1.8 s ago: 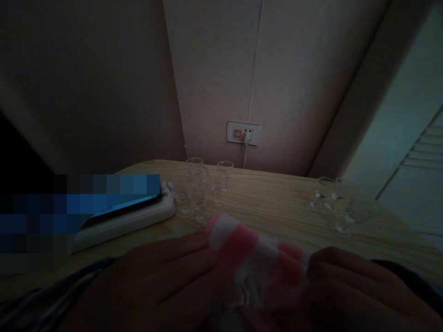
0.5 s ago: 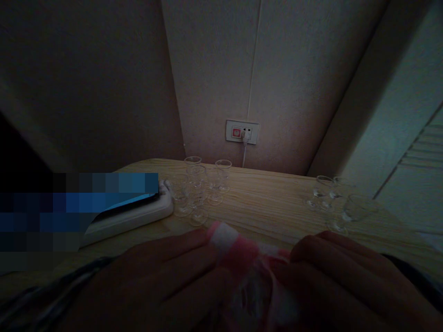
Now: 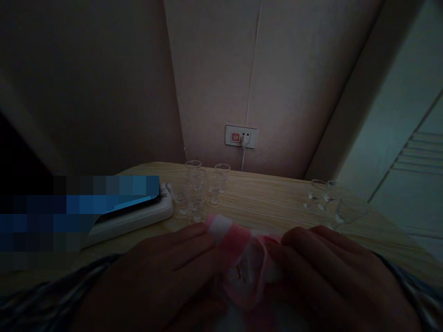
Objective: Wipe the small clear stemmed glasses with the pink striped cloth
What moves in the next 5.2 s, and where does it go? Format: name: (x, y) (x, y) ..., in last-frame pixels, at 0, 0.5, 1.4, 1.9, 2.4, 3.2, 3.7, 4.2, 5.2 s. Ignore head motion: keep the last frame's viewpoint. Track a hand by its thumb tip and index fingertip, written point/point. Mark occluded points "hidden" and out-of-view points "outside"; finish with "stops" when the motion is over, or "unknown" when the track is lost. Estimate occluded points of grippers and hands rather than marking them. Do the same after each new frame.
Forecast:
pink and white striped cloth: (246, 263) (247, 263) (246, 266) (246, 272) (256, 273) (256, 273) (242, 272) (240, 274) (236, 279)
small clear stemmed glass: (242, 271) (240, 271) (236, 254) (204, 252) (205, 313) hidden hidden hidden (190, 268)
left hand: (224, 301)/(241, 245) (220, 297)/(235, 247) (209, 266)/(219, 238) (191, 259)/(193, 242) (219, 304)/(222, 310) (241, 292)/(231, 291) (222, 265)/(225, 272) (227, 275)/(233, 279) (207, 267)/(202, 279)
right hand: (294, 271)/(274, 264) (277, 274)/(284, 295) (287, 274)/(292, 299) (310, 285)/(304, 306) (302, 282)/(308, 316) (292, 299)/(279, 282) (279, 293)/(254, 280) unknown

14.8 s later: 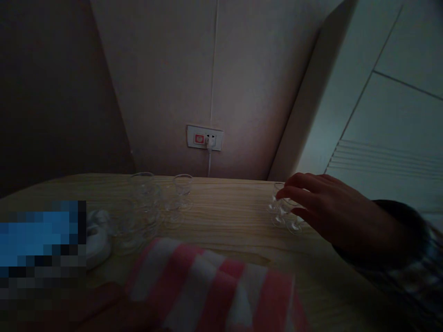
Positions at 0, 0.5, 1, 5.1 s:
pink and white striped cloth: hidden (193, 294) (212, 289) (199, 309)
small clear stemmed glass: (149, 224) (149, 224) (149, 224) (179, 319)
right hand: (295, 204)/(280, 203) outside (267, 317)/(275, 323) outside

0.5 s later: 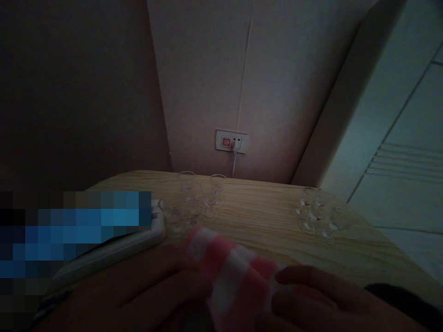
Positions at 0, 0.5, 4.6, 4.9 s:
pink and white striped cloth: (235, 277) (249, 276) (241, 290) (240, 296)
small clear stemmed glass: (192, 219) (192, 219) (218, 299) (221, 297)
right hand: outside (308, 308)/(310, 321) outside/(259, 331) unknown

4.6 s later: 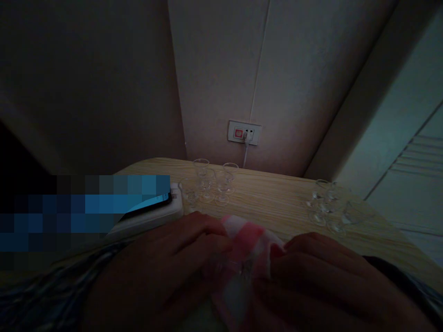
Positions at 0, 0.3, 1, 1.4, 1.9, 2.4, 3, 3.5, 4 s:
pink and white striped cloth: (249, 263) (249, 268) (248, 281) (245, 265) (245, 260) (238, 256) (246, 253) (249, 247) (248, 273)
small clear stemmed glass: (228, 269) (231, 268) (228, 262) (224, 258) (232, 263) (234, 267) (230, 267) hidden hidden
left hand: (221, 272)/(233, 260) (220, 270)/(230, 263) (217, 264)/(230, 247) (217, 266)/(234, 251) (229, 280)/(238, 258) (202, 260)/(197, 247) (226, 291)/(237, 270) (210, 276)/(232, 256) (208, 271)/(229, 268)

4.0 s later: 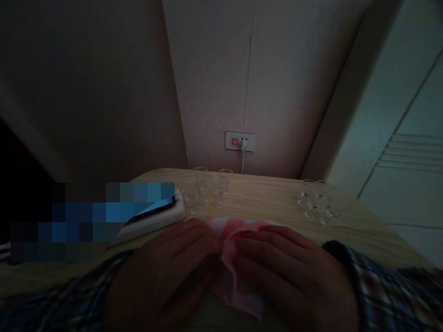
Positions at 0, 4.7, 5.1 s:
pink and white striped cloth: (237, 258) (233, 250) (236, 251)
left hand: (205, 261)/(224, 258) (213, 248)/(224, 246) (211, 258)/(219, 259)
right hand: (251, 287)/(235, 267) (238, 288)/(228, 275) (252, 313)/(240, 304)

